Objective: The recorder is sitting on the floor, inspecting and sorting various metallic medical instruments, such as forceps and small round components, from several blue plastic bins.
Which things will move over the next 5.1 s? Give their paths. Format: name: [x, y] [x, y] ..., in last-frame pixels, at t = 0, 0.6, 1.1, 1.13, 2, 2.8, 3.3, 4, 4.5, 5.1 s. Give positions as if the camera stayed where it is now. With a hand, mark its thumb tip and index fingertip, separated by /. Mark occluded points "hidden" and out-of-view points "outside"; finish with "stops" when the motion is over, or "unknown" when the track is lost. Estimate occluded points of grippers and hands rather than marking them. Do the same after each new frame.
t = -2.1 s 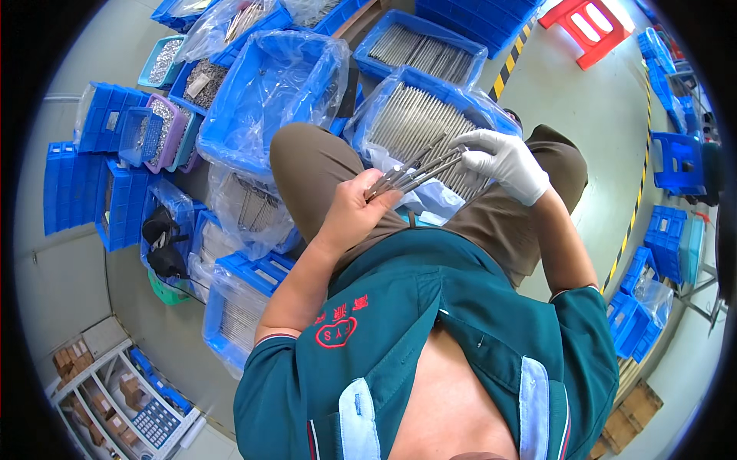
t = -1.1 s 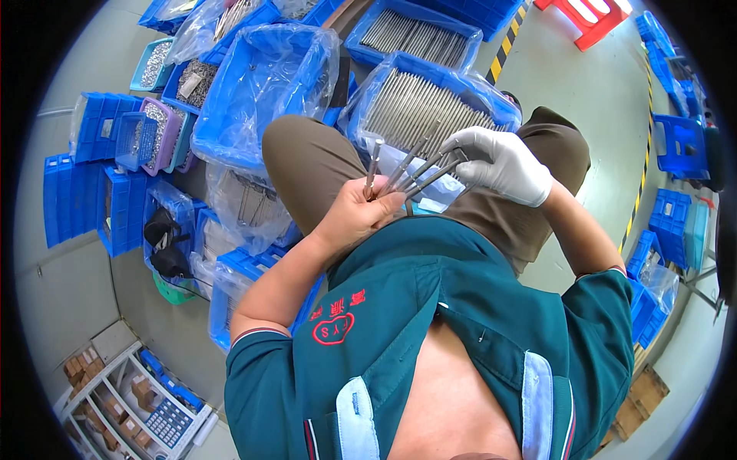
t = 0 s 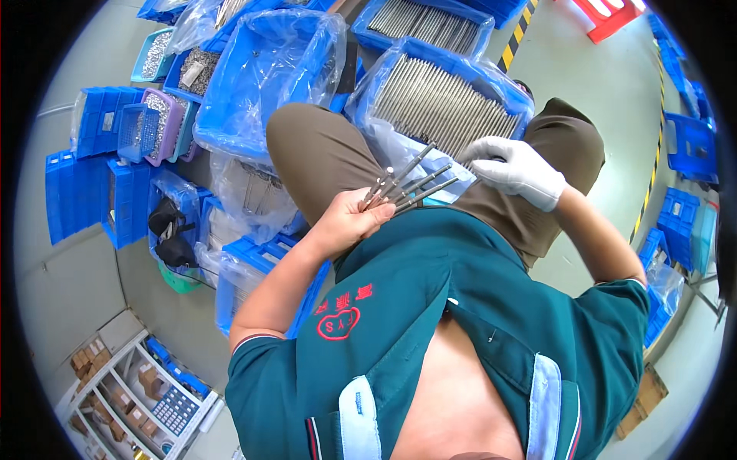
bunch of steel rods: [405, 189] [409, 179] [402, 167] [403, 167] [400, 159] [400, 147] [410, 166] [419, 178] [418, 182] [405, 140]
small round metal ring gauge: hidden hidden hidden hidden [455, 137] [443, 136] [458, 139] [462, 150] [452, 161] hidden
left hand: [392, 210]/[381, 219] [407, 187]/[414, 203] [395, 182]/[404, 193] [396, 182]/[404, 194] [397, 180]/[388, 190] [400, 171]/[392, 179] [401, 193]/[389, 203] [406, 203]/[393, 207] [412, 206]/[401, 213] [397, 158]/[405, 181]
right hand: [477, 175]/[470, 171] [429, 159]/[444, 153] [471, 122]/[457, 113] [469, 133]/[453, 118] [459, 146]/[450, 110] [453, 140]/[447, 109] [465, 148]/[455, 126] [458, 169]/[449, 143] [456, 186]/[442, 157] [421, 152]/[406, 145]

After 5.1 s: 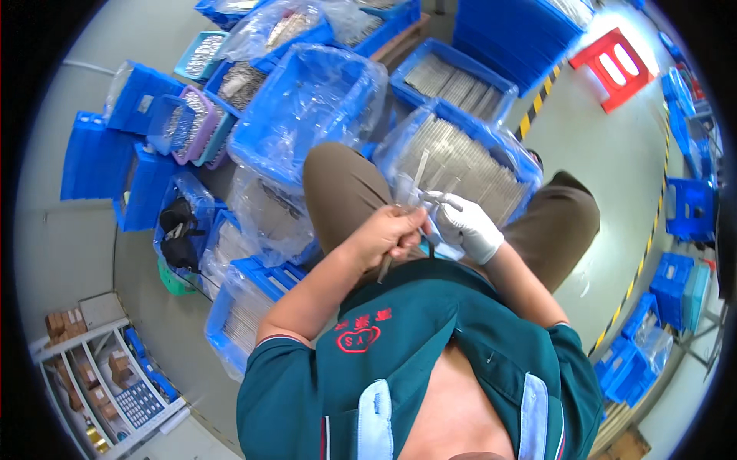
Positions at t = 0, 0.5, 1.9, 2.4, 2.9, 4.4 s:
bunch of steel rods: [431, 198] [443, 141] [441, 78] hidden hidden hidden
single steel rod: [391, 244] [386, 179] [281, 21] hidden hidden hidden
left hand: [423, 212]/[425, 234] [408, 179]/[417, 188] [283, 24]/[279, 20] [268, 91]/[268, 86] [424, 99]/[425, 96] [397, 100]/[400, 102]
right hand: [443, 211]/[429, 202] [428, 143]/[429, 152] [434, 83]/[437, 89] [435, 92]/[442, 99] [502, 113]/[497, 103] [451, 160]/[459, 166]

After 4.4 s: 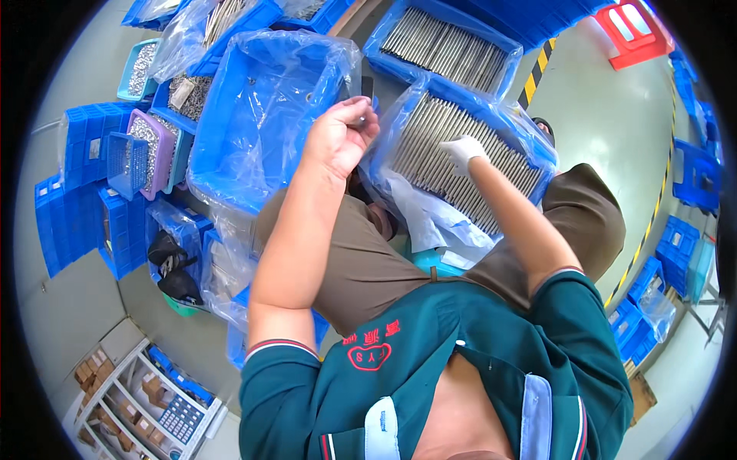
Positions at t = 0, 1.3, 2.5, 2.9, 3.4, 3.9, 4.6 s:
small round metal ring gauge: [358, 121] [308, 108] hidden [394, 204] [387, 215] hidden hidden
bunch of steel rods: hidden [463, 151] [501, 150] [498, 185] [480, 210] [458, 235] [478, 200]
left hand: [369, 99]/[374, 99] [303, 87]/[311, 83] [460, 158]/[485, 155] [389, 184]/[404, 188] [379, 194]/[398, 195] [436, 214]/[423, 200] [275, 130]/[272, 161]
right hand: [444, 143]/[453, 146] [463, 137]/[467, 139] [473, 199]/[473, 195] [501, 217]/[483, 221] [483, 240]/[479, 257] [469, 256]/[467, 265] [483, 238]/[476, 240]

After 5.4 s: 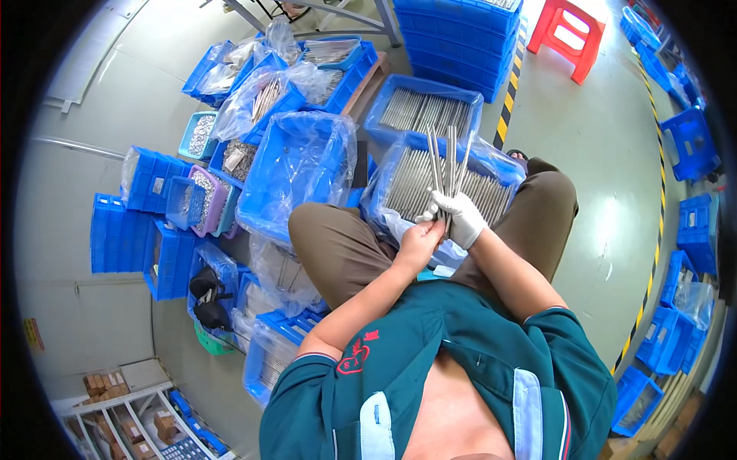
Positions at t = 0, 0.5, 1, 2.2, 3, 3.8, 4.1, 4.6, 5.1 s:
small round metal ring gauge: hidden [367, 203] [363, 217] [357, 223] hidden [366, 235] [374, 234] [372, 233] [385, 224]
bunch of steel rods: [447, 178] [429, 194] [429, 214] [422, 233] [430, 250] [430, 257] stops
left hand: [440, 222]/[442, 236] [360, 196]/[373, 194] [364, 204]/[376, 204] [361, 214]/[375, 212] [380, 234]/[387, 224] [369, 223]/[379, 220] [379, 226]/[387, 224] [379, 231]/[386, 224] [384, 220]/[397, 217]
right hand: [435, 194]/[433, 198] [434, 221]/[442, 226] [440, 237]/[455, 231] [434, 255]/[447, 258] [440, 264]/[446, 253] [442, 264]/[453, 276] [441, 268]/[450, 271] [440, 264]/[444, 255] [439, 262]/[453, 283]

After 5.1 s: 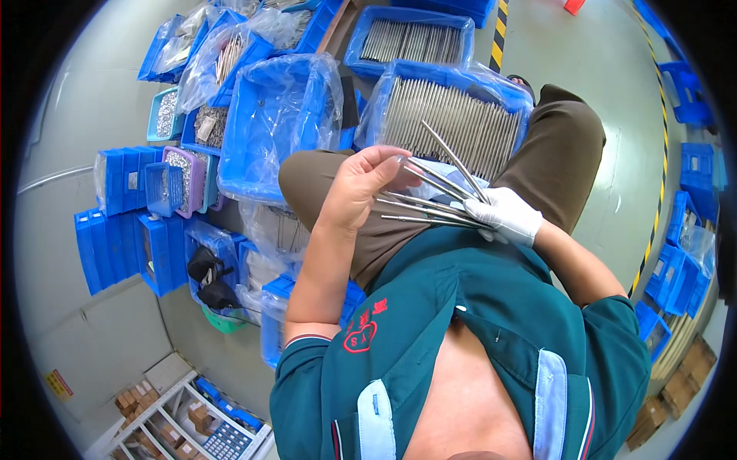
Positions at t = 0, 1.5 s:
small round metal ring gauge: [397, 164] [401, 179]
left hand: [396, 160]/[409, 154] [405, 191]/[406, 170]

